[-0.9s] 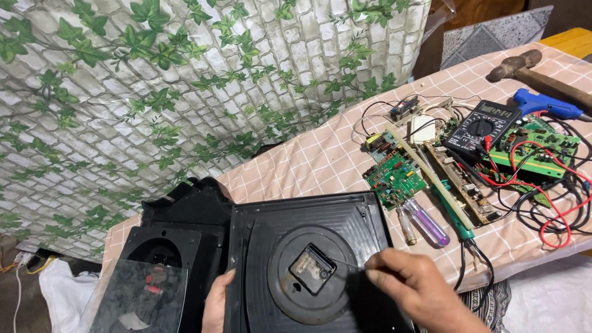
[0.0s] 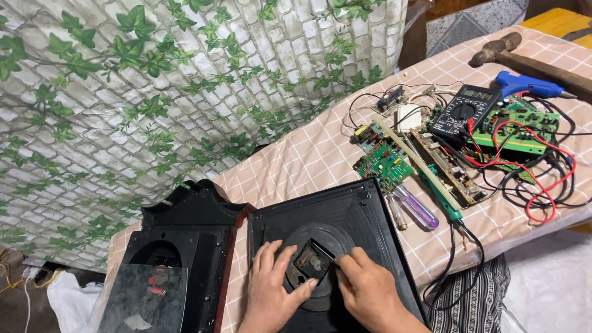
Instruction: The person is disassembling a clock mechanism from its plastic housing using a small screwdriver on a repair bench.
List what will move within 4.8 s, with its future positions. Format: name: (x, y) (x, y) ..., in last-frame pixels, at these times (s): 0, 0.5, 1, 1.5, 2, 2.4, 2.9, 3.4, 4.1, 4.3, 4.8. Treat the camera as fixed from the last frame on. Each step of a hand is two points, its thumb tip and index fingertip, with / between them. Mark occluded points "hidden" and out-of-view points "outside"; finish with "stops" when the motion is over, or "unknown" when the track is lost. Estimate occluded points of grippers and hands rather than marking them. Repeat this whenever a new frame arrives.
square wall clock with maroon frame and black back: (322, 265) (322, 263) (322, 260) (321, 258) (322, 258) (321, 258) (322, 261) (323, 269) (346, 245) (347, 233) (328, 203)
small yellow-handled screwdriver: (331, 260) (330, 260) (330, 259) (330, 257) (330, 258) (328, 258) (333, 254) (447, 315) (529, 317) (505, 301) (465, 251)
left hand: (313, 280)/(295, 249) (324, 282)/(300, 246) (321, 270)/(295, 235) (321, 268)/(296, 235) (321, 268)/(296, 235) (321, 268)/(297, 235) (322, 270)/(297, 236) (253, 288)/(243, 263) (244, 252)/(252, 232) (241, 249)/(248, 221) (240, 238)/(247, 208)
right hand: (339, 272)/(338, 265) (337, 271)/(334, 262) (337, 269)/(333, 261) (337, 269)/(333, 261) (336, 270)/(333, 261) (335, 270)/(333, 265) (338, 260)/(345, 264) (429, 313)/(433, 316) (494, 324)/(496, 308) (475, 310)/(476, 295) (438, 256)/(440, 247)

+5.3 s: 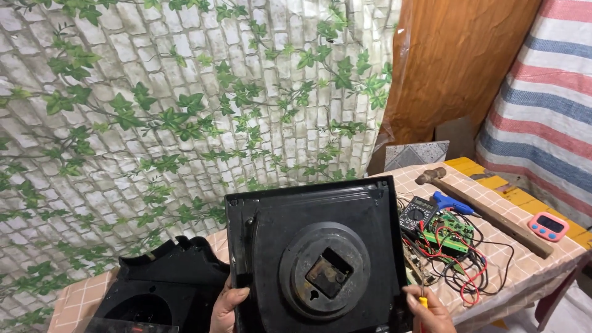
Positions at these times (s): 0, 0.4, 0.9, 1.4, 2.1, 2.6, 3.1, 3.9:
square wall clock with maroon frame and black back: (319, 265) (341, 266) (325, 269) (319, 272) (316, 269) (319, 269) (331, 267) (352, 261)
small yellow-handled screwdriver: (423, 300) (415, 275) (420, 274) (426, 273) (435, 269) (442, 271) (460, 270) (492, 280)
left hand: (245, 290)/(246, 262) (255, 284)/(263, 262) (231, 281)/(249, 265) (252, 317)/(238, 269) (255, 326)/(258, 274) (244, 332)/(259, 282) (262, 296)/(271, 276) (292, 298)/(274, 261)
right hand: (410, 299)/(405, 288) (416, 249)/(413, 244) (438, 246)/(425, 246) (433, 265)/(422, 271) (443, 259)/(430, 266) (450, 261)/(436, 267) (476, 261)/(455, 267) (509, 275)/(488, 279)

